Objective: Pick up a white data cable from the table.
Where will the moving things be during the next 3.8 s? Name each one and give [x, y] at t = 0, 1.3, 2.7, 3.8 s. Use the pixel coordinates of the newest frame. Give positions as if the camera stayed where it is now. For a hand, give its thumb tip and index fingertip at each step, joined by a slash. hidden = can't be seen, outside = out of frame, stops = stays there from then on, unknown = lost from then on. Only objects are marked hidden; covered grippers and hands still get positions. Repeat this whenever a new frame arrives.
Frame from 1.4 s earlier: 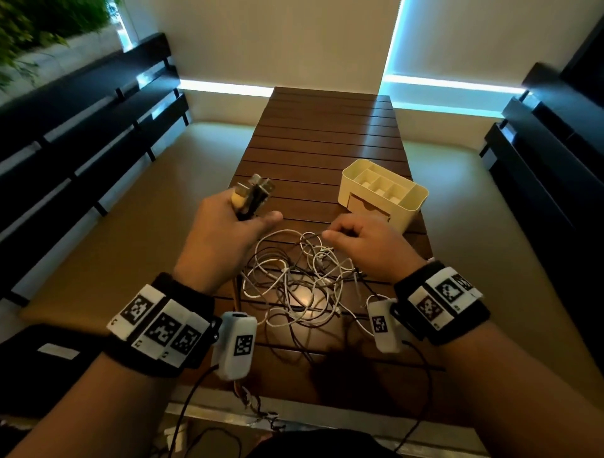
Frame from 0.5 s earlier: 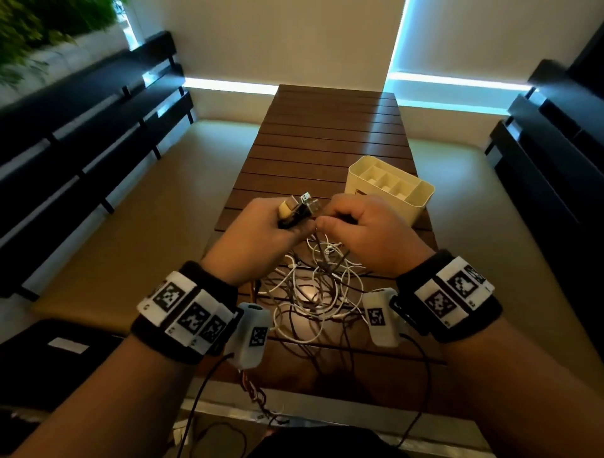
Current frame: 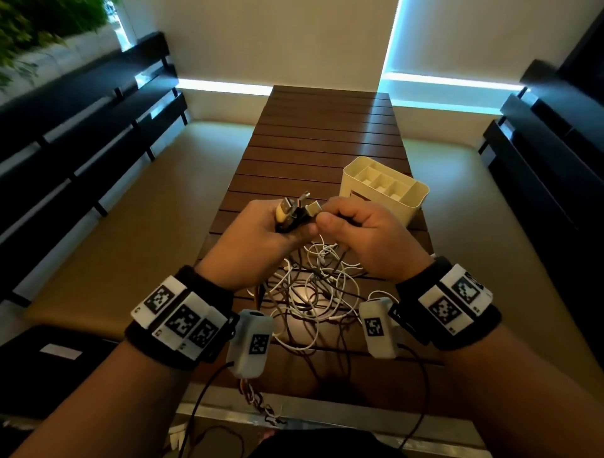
bundle of data cables: [293, 215] [263, 219] [252, 246] [248, 233]
black data cable: [323, 225] [337, 349] hidden hidden
left hand: [319, 228]/[318, 235] [287, 225]/[281, 237] [279, 248]/[277, 251] [269, 236]/[261, 247]
right hand: [319, 214]/[312, 222] [318, 265]/[311, 273] [338, 268]/[334, 268] [317, 251]/[309, 244]

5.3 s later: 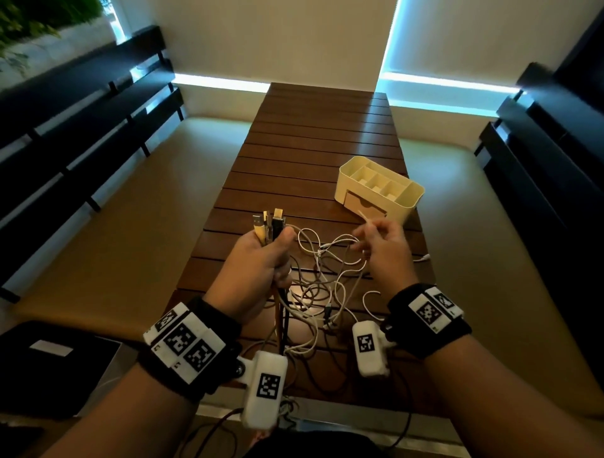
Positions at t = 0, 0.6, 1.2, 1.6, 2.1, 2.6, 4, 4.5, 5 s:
bundle of data cables: [270, 229] [267, 223] [245, 203] [290, 230] [271, 216] [260, 205] [270, 214] [197, 190] [280, 215]
white data cable: [363, 247] [297, 273] [301, 277] [320, 251] [317, 226] [314, 253] [309, 222] [279, 207] [300, 238]
left hand: [292, 228]/[293, 231] [283, 213]/[293, 232] [261, 191]/[265, 221] [318, 242]/[311, 255] [296, 226]/[288, 239] [291, 204]/[289, 218] [291, 219]/[288, 237] [224, 186]/[230, 186] [297, 223]/[299, 227]
right hand: [370, 225]/[363, 224] [314, 276]/[311, 273] [319, 276]/[321, 283] [319, 237]/[318, 229] [328, 238]/[322, 238] [320, 251]/[314, 254] [321, 230]/[316, 238] [328, 243]/[331, 247] [302, 240]/[301, 236]

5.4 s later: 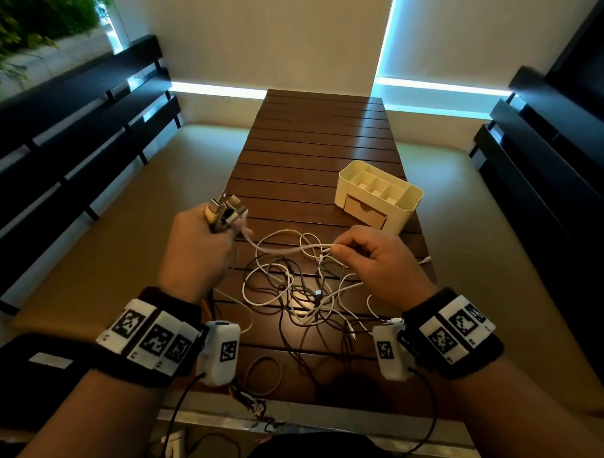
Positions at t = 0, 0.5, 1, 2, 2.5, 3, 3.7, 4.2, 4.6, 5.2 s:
bundle of data cables: [225, 214] [286, 238] [245, 214] [283, 243] [272, 261] [243, 263] [289, 270] [262, 272] [255, 273] [270, 260]
white data cable: [291, 249] [312, 249] [305, 249] [318, 254] [317, 285] [327, 406] [322, 365] [312, 388] [295, 375] [295, 358]
left hand: [239, 216]/[248, 220] [306, 245]/[308, 253] [267, 218]/[270, 216] [303, 250]/[312, 235] [294, 267]/[287, 292] [264, 262]/[272, 273] [310, 271]/[316, 277] [266, 264]/[289, 274] [259, 266]/[277, 275] [277, 260]/[291, 264]
right hand: [333, 248]/[331, 250] [305, 247]/[306, 250] [321, 250]/[323, 256] [323, 257]/[321, 261] [338, 294]/[327, 297] [365, 453]/outside [305, 375]/[302, 391] [344, 361]/[345, 332] [353, 311]/[360, 312] [348, 326]/[353, 323]

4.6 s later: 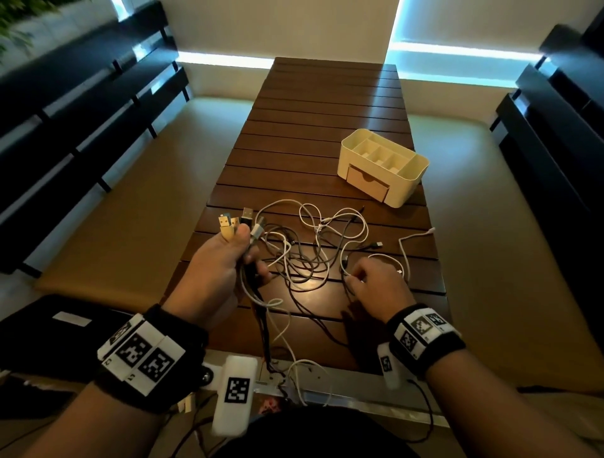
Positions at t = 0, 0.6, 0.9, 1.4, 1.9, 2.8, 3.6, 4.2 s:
bundle of data cables: [241, 229] [257, 218] [262, 220] [267, 213] [262, 209] [222, 194] [257, 218] [259, 216]
white data cable: [277, 326] [278, 311] [276, 310] [273, 316] [272, 315] [274, 350] [270, 341] [270, 340]
black data cable: [324, 326] [324, 326] [343, 293] [310, 233] [276, 239] [279, 269] [288, 243] [293, 233]
left hand: [245, 223]/[263, 232] [263, 217]/[277, 222] [253, 199]/[279, 212] [262, 198]/[277, 207] [262, 202]/[278, 207] [232, 181]/[240, 197] [284, 239]/[275, 241] [285, 238]/[273, 239]
right hand: [346, 276]/[352, 277] [342, 291]/[348, 289] [345, 262]/[342, 263] [322, 231]/[318, 228] [288, 241]/[283, 240] [302, 264]/[307, 277] [312, 235]/[309, 241] [317, 233]/[314, 245]

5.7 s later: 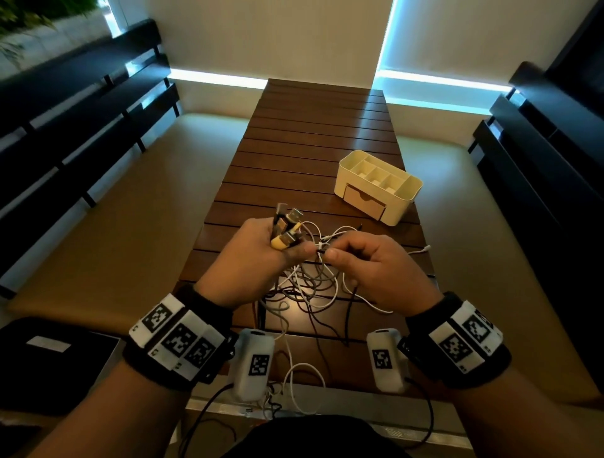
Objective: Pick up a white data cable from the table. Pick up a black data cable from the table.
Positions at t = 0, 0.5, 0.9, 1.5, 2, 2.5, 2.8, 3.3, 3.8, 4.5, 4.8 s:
bundle of data cables: [286, 230] [246, 218] [297, 244] [307, 249] [237, 205] [256, 225] [207, 210] [200, 218] [216, 206] [210, 210] [246, 228]
white data cable: [294, 365] [293, 367] [293, 369] [295, 366] [271, 326] [263, 332] [239, 333] [220, 338] [212, 349] [237, 369] [257, 376]
black data cable: [322, 250] [310, 234] [318, 254] [328, 248] [300, 199] [290, 233] [275, 231] [253, 231] [266, 223] [288, 225] [307, 256]
left hand: [316, 244]/[306, 251] [272, 230]/[270, 231] [323, 256]/[310, 258] [330, 264]/[322, 265] [264, 218]/[264, 211] [282, 238]/[265, 245] [244, 228]/[226, 237] [222, 232]/[223, 216] [250, 218]/[235, 229] [247, 220]/[221, 239] [279, 239]/[262, 254]
right hand: [327, 249]/[326, 259] [345, 243]/[338, 253] [316, 252]/[311, 259] [324, 247]/[320, 253] [340, 226]/[333, 240] [303, 232]/[303, 241] [309, 238]/[306, 249] [286, 232]/[289, 242] [280, 229]/[280, 237] [342, 235]/[335, 259] [344, 267]/[340, 293]

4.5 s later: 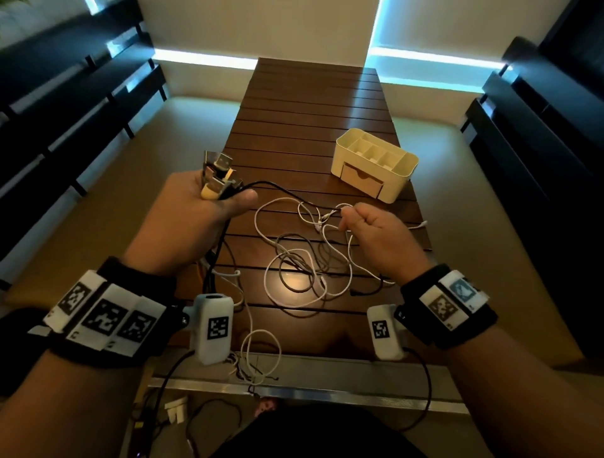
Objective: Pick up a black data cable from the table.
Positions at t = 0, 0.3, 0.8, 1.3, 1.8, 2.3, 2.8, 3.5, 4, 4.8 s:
bundle of data cables: [218, 179] [254, 198] [316, 193] [373, 176] [397, 186] [345, 152] [321, 160] [300, 181] [277, 183] [261, 186]
white data cable: [253, 333] [273, 339] [349, 366] hidden hidden hidden hidden hidden hidden hidden
black data cable: [294, 195] [313, 227] [346, 310] [413, 326] hidden hidden hidden hidden hidden hidden
left hand: [254, 190]/[230, 209] [287, 209]/[271, 223] [358, 202]/[334, 221] [409, 178]/[385, 209] [453, 195]/[436, 228] [420, 158]/[399, 198] [362, 159]/[337, 192] [331, 185]/[331, 191] [305, 183]/[299, 200] [286, 187]/[272, 205]
right hand: [347, 206]/[340, 230] [349, 238]/[345, 264] [378, 309]/[366, 284] [376, 337]/[376, 327] [369, 320]/[364, 304] [363, 319]/[372, 335] [346, 350]/[331, 291] [338, 205]/[325, 170] [367, 241]/[365, 242] [363, 239]/[363, 235]

